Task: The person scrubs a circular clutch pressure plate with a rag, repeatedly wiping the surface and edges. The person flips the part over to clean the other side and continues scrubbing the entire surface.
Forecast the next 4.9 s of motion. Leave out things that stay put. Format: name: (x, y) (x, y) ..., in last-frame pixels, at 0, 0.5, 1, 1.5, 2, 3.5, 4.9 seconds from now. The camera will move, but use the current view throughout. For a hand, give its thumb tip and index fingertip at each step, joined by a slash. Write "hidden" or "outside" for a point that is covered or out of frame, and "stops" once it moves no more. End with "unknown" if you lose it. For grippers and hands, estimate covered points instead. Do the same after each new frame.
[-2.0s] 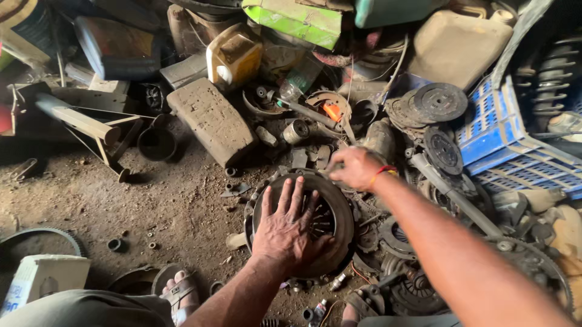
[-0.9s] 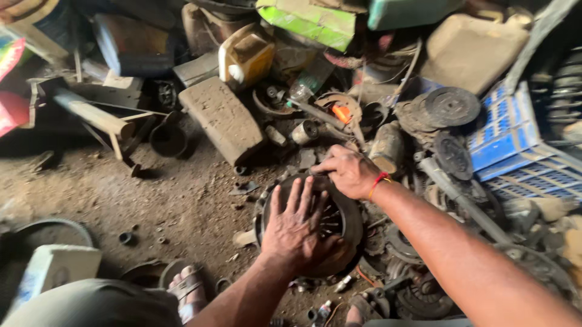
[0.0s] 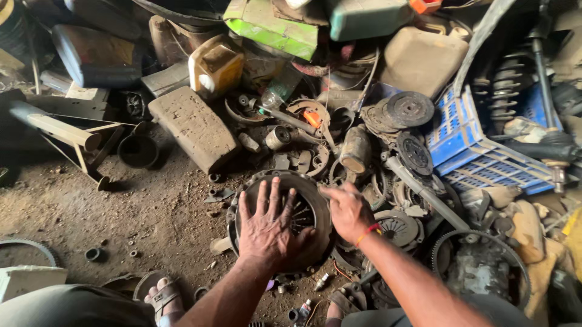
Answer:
dirty grey-brown rag: (329, 193) (324, 198) (300, 171) (268, 169) (265, 165) (316, 159) (335, 211)
left hand: (310, 229)/(292, 186) (315, 222)/(274, 191) (312, 237)/(298, 193) (314, 238)/(299, 197) (315, 236)/(296, 199) (315, 225)/(290, 184) (319, 220)/(289, 180)
right hand: (332, 200)/(320, 191) (317, 206)/(316, 190) (300, 172)/(294, 172) (274, 176)/(265, 171) (266, 164)/(269, 159) (310, 161)/(313, 158) (328, 208)/(329, 206)

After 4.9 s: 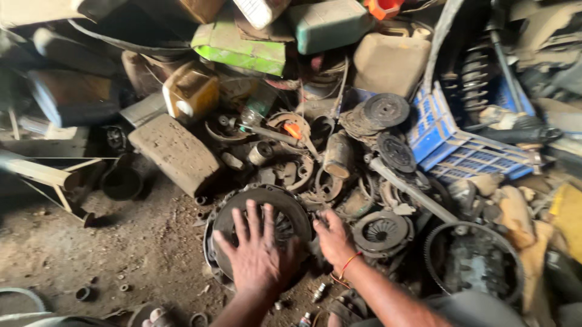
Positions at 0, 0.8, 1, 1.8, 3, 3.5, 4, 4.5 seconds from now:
dirty grey-brown rag: (320, 223) (310, 209) (309, 206) (319, 227) (315, 257) (315, 239) (313, 204) (302, 199)
left hand: (300, 234)/(265, 198) (288, 239)/(272, 201) (284, 240)/(270, 196) (285, 234)/(264, 196) (286, 232)/(258, 195) (293, 246)/(255, 213) (292, 241)/(267, 197) (293, 240)/(265, 197)
right hand: (314, 220)/(314, 218) (301, 202)/(299, 198) (299, 204)/(295, 197) (307, 213)/(308, 207) (306, 269)/(311, 260) (305, 234)/(315, 220) (313, 198)/(313, 187) (299, 203)/(289, 194)

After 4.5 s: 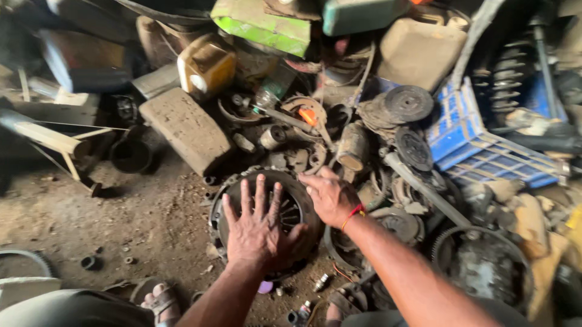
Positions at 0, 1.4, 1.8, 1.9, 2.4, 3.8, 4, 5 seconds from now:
round clutch pressure plate: (266, 221) (268, 219) (265, 220) (265, 217) (267, 220) (269, 216) (271, 219) (283, 209)
dirty grey-brown rag: (314, 184) (337, 223) (329, 225) (329, 223) (301, 198) (314, 204) (292, 167) (324, 189)
left hand: (303, 227)/(277, 180) (304, 221)/(276, 177) (304, 221)/(274, 179) (304, 221)/(273, 180) (297, 213)/(275, 178) (221, 194)/(222, 189) (226, 193)/(225, 190) (297, 181)/(288, 165)
right hand: (310, 188)/(301, 178) (340, 223)/(343, 219) (319, 235)/(321, 229) (321, 236)/(324, 229) (309, 217)/(310, 191) (320, 221)/(312, 204) (292, 179)/(292, 160) (339, 176)/(333, 156)

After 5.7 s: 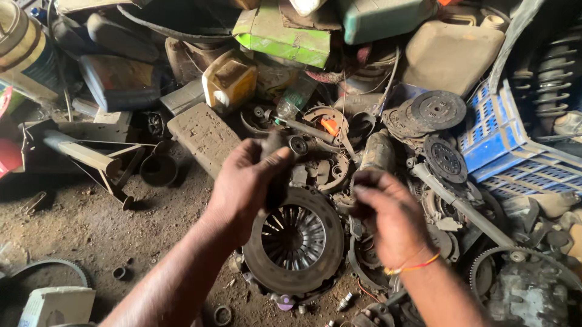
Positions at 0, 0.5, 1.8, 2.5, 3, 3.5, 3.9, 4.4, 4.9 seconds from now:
dirty grey-brown rag: (276, 173) (331, 197) (306, 214) (301, 182) (348, 251) (308, 210) (362, 188) (312, 186) (339, 196)
left hand: (287, 153)/(284, 157) (367, 278)/(370, 228) (279, 168)/(312, 179) (300, 174)/(315, 167) (356, 249)/(350, 198) (275, 175)/(325, 185) (313, 192)/(364, 206) (282, 192)/(338, 201) (246, 176)/(235, 180)
right hand: (359, 191)/(356, 180) (379, 175)/(352, 248) (390, 176)/(310, 173) (392, 177)/(322, 186) (368, 211)/(300, 211) (301, 233)/(304, 188) (372, 169)/(361, 180) (328, 193)/(311, 184) (351, 185)/(336, 176)

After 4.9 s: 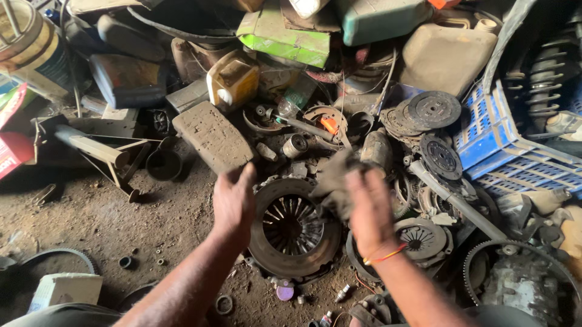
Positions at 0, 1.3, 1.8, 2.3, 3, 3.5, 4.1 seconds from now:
round clutch pressure plate: (292, 227) (254, 239) (255, 244) (272, 240) (274, 246) (277, 251) (279, 257)
dirty grey-brown rag: (336, 184) (299, 209) (287, 209) (281, 226) (281, 225) (299, 240) (295, 228)
left hand: (250, 165)/(239, 171) (256, 211)/(234, 195) (255, 215)/(235, 198) (260, 214)/(241, 197) (263, 214)/(245, 196) (270, 214)/(252, 194) (273, 207)/(254, 212)
right hand: (348, 174)/(335, 166) (283, 214)/(304, 201) (282, 220)/(284, 210) (283, 239)/(272, 221) (284, 238)/(271, 229) (300, 248)/(287, 234) (297, 236)/(296, 222)

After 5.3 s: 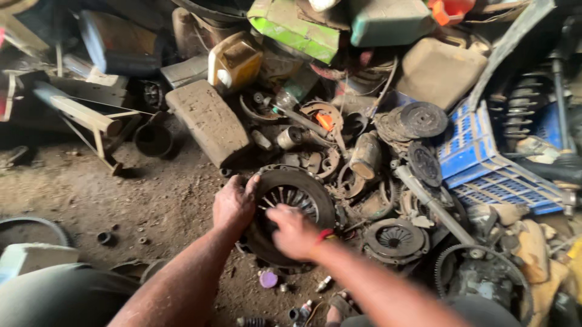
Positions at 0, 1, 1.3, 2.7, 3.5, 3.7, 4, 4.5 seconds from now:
dirty grey-brown rag: (273, 216) (300, 214) (300, 214) (284, 220) (289, 203) (280, 211) (305, 185) (292, 199)
left hand: (258, 175)/(245, 185) (260, 181)/(242, 184) (269, 172)/(247, 176) (259, 184)/(249, 184) (259, 182)/(244, 178) (259, 182)/(243, 179) (260, 180)/(245, 176) (230, 145)/(220, 151)
right hand: (285, 228)/(277, 221) (326, 202)/(333, 187) (326, 212)/(320, 213) (294, 224)/(278, 232) (302, 202)/(293, 201) (287, 207)/(283, 204) (317, 181)/(309, 174) (289, 225)/(279, 219)

